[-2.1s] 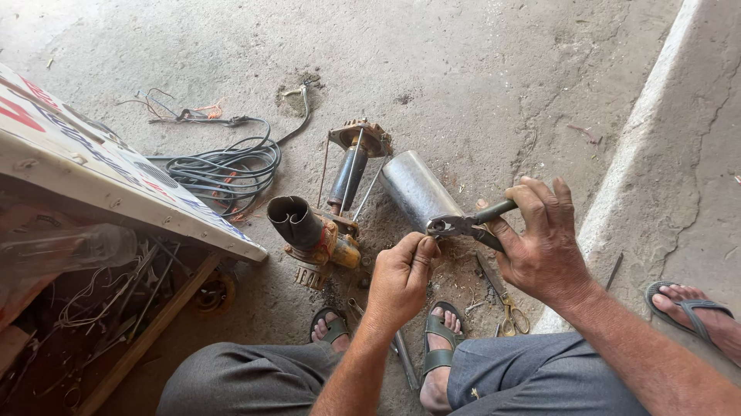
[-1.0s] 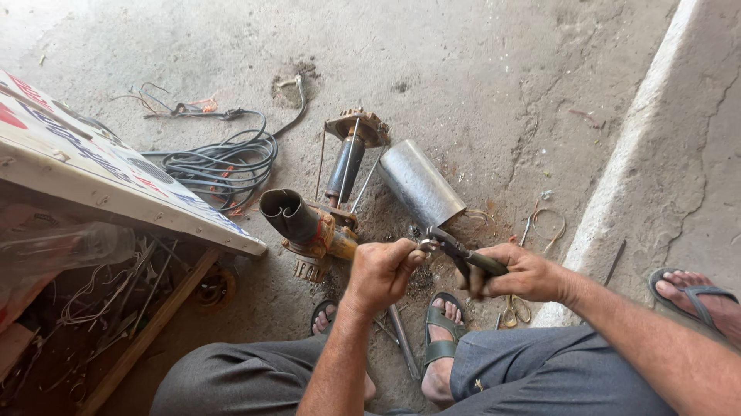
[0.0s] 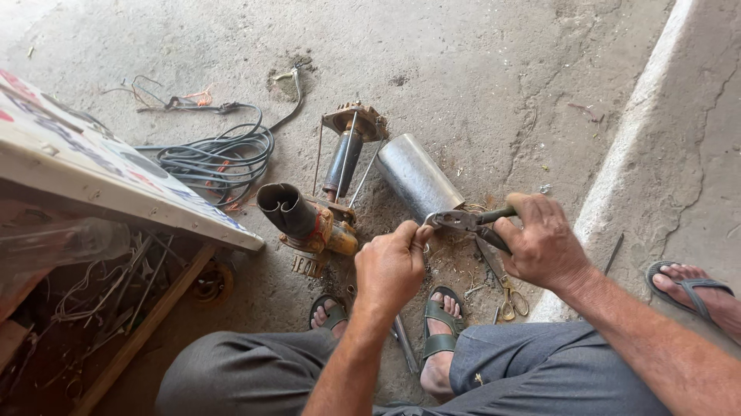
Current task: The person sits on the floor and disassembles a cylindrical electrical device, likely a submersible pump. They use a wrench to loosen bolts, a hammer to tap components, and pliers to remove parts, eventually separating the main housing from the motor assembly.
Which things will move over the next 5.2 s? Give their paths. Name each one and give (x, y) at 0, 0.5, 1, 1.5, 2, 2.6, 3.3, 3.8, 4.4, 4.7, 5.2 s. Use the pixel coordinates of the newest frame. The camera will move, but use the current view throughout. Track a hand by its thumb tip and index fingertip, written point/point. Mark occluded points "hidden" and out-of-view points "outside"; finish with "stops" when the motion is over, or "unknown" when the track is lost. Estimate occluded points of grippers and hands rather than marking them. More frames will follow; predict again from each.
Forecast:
dark-handled pliers: (471, 222) (452, 299) (471, 289) (443, 269) (450, 262) (455, 284) stops
small open-ended wrench: (425, 225) (431, 263) (431, 261) (363, 238) (377, 267) (360, 220) (340, 207) (347, 211) stops
metal-handled ball-peen hammer: (402, 335) (402, 335) (402, 335) (402, 335) (402, 335) (402, 335) (402, 335) (374, 286) (372, 210) (340, 211) (362, 212)
left hand: (428, 229)/(416, 246) (425, 261)/(415, 267) (432, 265)/(412, 266) (366, 240)/(373, 240) (384, 262)/(382, 258) (368, 257)/(365, 257) (363, 225)/(356, 212) (351, 219)/(349, 212) stops
right hand: (494, 236)/(507, 229) (474, 367)/(476, 357) (465, 331)/(460, 320) (445, 301)/(453, 284) (441, 282)/(460, 268) (374, 218)/(376, 223) (351, 216)/(354, 212) (379, 308)/(399, 293) (408, 237)/(398, 219) (385, 230)/(389, 195) (399, 231)/(389, 199)

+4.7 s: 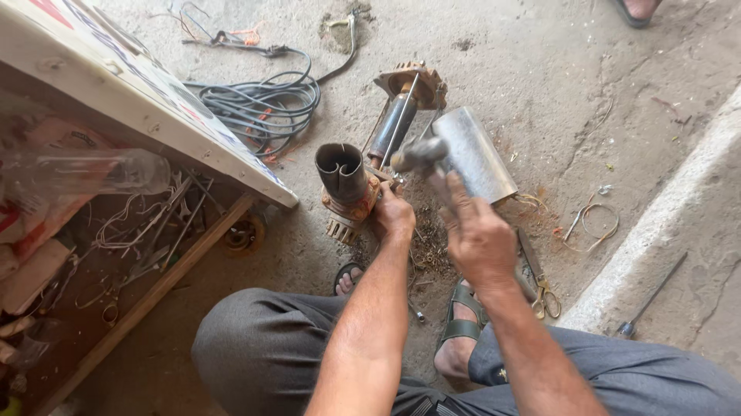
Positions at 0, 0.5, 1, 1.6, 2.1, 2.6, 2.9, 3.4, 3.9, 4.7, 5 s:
small open-ended wrench: (393, 184) (393, 182) (395, 183) (396, 184) (399, 181) (418, 194) (422, 202) (411, 197) (410, 204) (405, 209) (404, 210)
metal-handled ball-peen hammer: (447, 193) (451, 194) (468, 196) (476, 146) (433, 127) (446, 153) (473, 168) (484, 253) (498, 266) stops
left hand: (396, 193)/(392, 187) (396, 190)/(389, 184) (397, 186)/(388, 178) (405, 213)/(383, 204) (405, 183)/(400, 174) (414, 194)/(414, 188) (414, 213)/(424, 200) (447, 206)/(436, 198) (398, 224)/(397, 215) (371, 160)/(374, 137) (372, 159)/(374, 140)
right hand: (441, 211)/(453, 173) (453, 214)/(451, 177) (466, 207)/(463, 169) (478, 172)/(477, 139) (444, 143)/(430, 108) (457, 171)/(434, 143) (465, 183)/(472, 147) (474, 262)/(484, 247) (421, 212)/(423, 204) (413, 222)/(410, 204) (406, 229)/(400, 228)

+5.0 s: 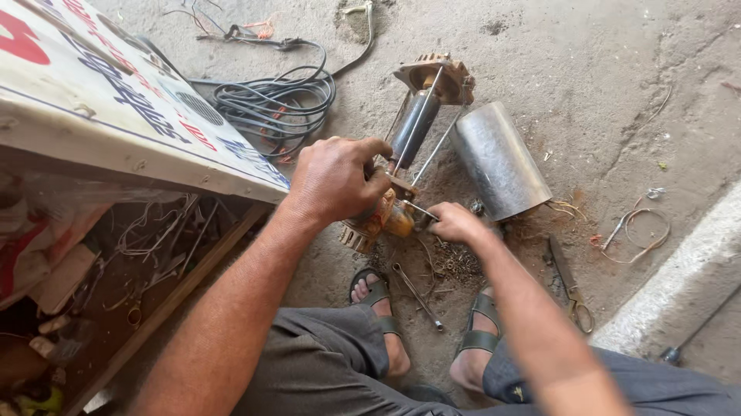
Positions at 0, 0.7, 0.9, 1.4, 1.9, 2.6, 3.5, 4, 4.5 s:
small open-ended wrench: (423, 211) (418, 206) (419, 199) (416, 201) (417, 205) (409, 195) (433, 168) (412, 188) (427, 213)
rusty pump and rotor assembly: (391, 177) (396, 179) (392, 173) (391, 177) (399, 172) (404, 170) (401, 149) (402, 149) (401, 161)
left hand: (382, 171)/(385, 150) (391, 180)/(371, 182) (389, 182)/(369, 185) (389, 159)/(371, 172) (402, 135)/(384, 145) (411, 131)/(389, 135) (411, 140)/(397, 145) (406, 132)/(394, 138) (408, 136)/(393, 140)
right hand: (424, 232)/(418, 230) (434, 198)/(439, 217) (433, 191)/(443, 205) (432, 198)/(439, 207) (429, 210)/(434, 216) (418, 187)/(427, 194) (438, 133)/(442, 131) (430, 170)/(433, 168) (490, 134)/(485, 142)

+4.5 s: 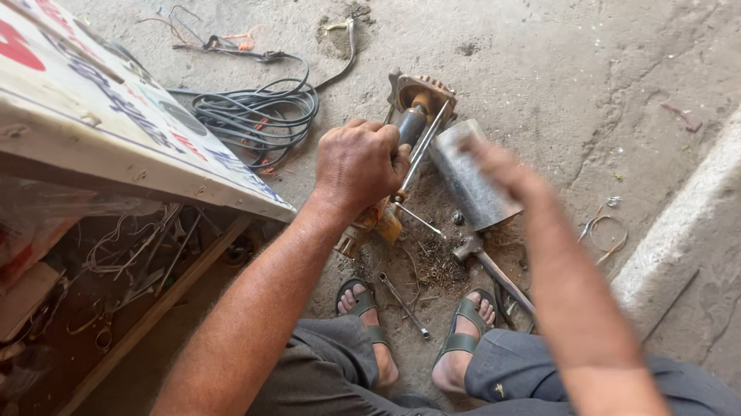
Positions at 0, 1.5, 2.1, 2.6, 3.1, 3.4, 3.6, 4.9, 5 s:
small open-ended wrench: (419, 220) hidden (428, 224) (401, 215) (429, 213) (403, 191) (396, 188) (410, 253) (410, 253)
left hand: (400, 146)/(386, 150) (424, 231)/(441, 212) (408, 224)/(410, 220) (412, 238)/(410, 229) (415, 219)/(424, 201) (407, 142)/(385, 108) (397, 150)/(373, 146) stops
right hand: (471, 146)/(465, 154) (436, 167)/(438, 181) (482, 118)/(468, 118) (447, 198)/(440, 209) (428, 211)/(426, 212) (409, 177)/(414, 184) (398, 179)/(403, 185) (387, 192)/(394, 203) (386, 193)/(392, 201)

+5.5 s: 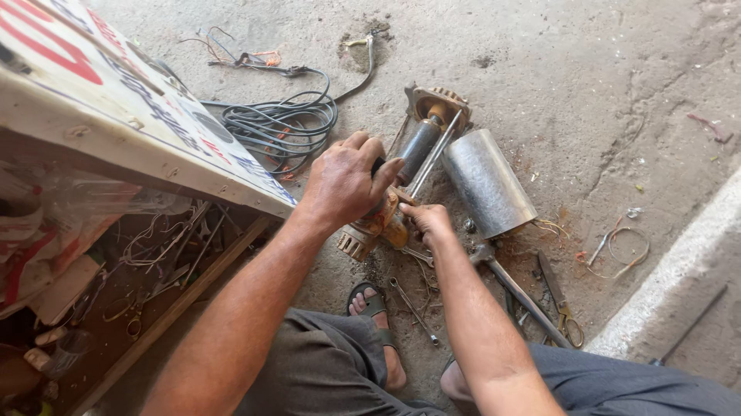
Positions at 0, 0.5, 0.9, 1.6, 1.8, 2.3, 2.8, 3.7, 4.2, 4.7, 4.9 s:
small open-ended wrench: (418, 255) (418, 255) (418, 255) (418, 255) (418, 255) (418, 255) (414, 254) (407, 215) (402, 218) (406, 212) (408, 210)
metal-handled ball-peen hammer: (516, 291) (516, 291) (516, 291) (516, 291) (504, 277) (517, 294) stops
rusty pump and rotor assembly: (393, 190) (388, 199) (384, 203) (390, 198) (392, 200) (390, 200) (387, 196) (380, 197) stops
left hand: (401, 160)/(377, 157) (377, 217)/(352, 202) (372, 242)/(348, 216) (386, 208)/(357, 192) (390, 205)/(359, 187) (398, 209)/(357, 191) stops
right hand: (402, 206)/(407, 213) (396, 219)/(401, 223) (394, 226)/(402, 233) (414, 228)/(420, 231) (484, 262)/(493, 260) (415, 295)/(415, 288) (426, 255)/(422, 247) (424, 211)/(426, 211) (421, 215)/(421, 212) (406, 212)/(405, 211) (415, 211)/(420, 214)

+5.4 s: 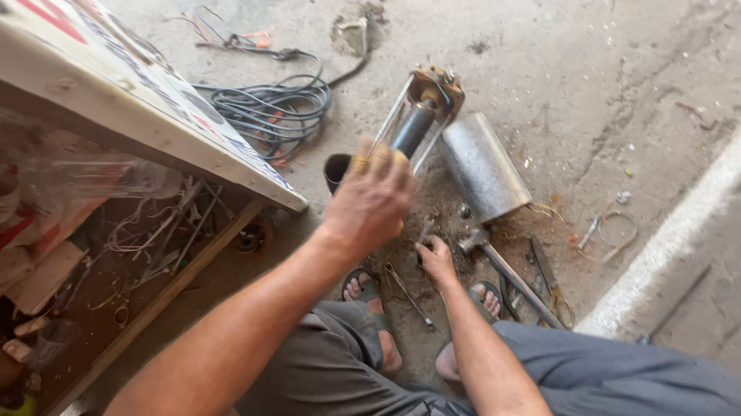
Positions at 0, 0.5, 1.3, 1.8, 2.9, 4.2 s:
small open-ended wrench: (426, 231) (446, 219) (409, 191) (420, 219) (414, 271) (414, 281)
rusty pump and rotor assembly: (391, 164) (389, 172) (389, 175) stops
left hand: (394, 192)/(395, 171) (405, 189)/(400, 186) (415, 135)/(401, 135) (408, 189)/(403, 186) (401, 191)/(390, 189) (403, 187)/(395, 185)
right hand: (412, 239)/(414, 239) (436, 223)/(439, 220) (402, 186)/(404, 192) (420, 213)/(418, 210) (413, 269)/(420, 264) (420, 277)/(420, 272)

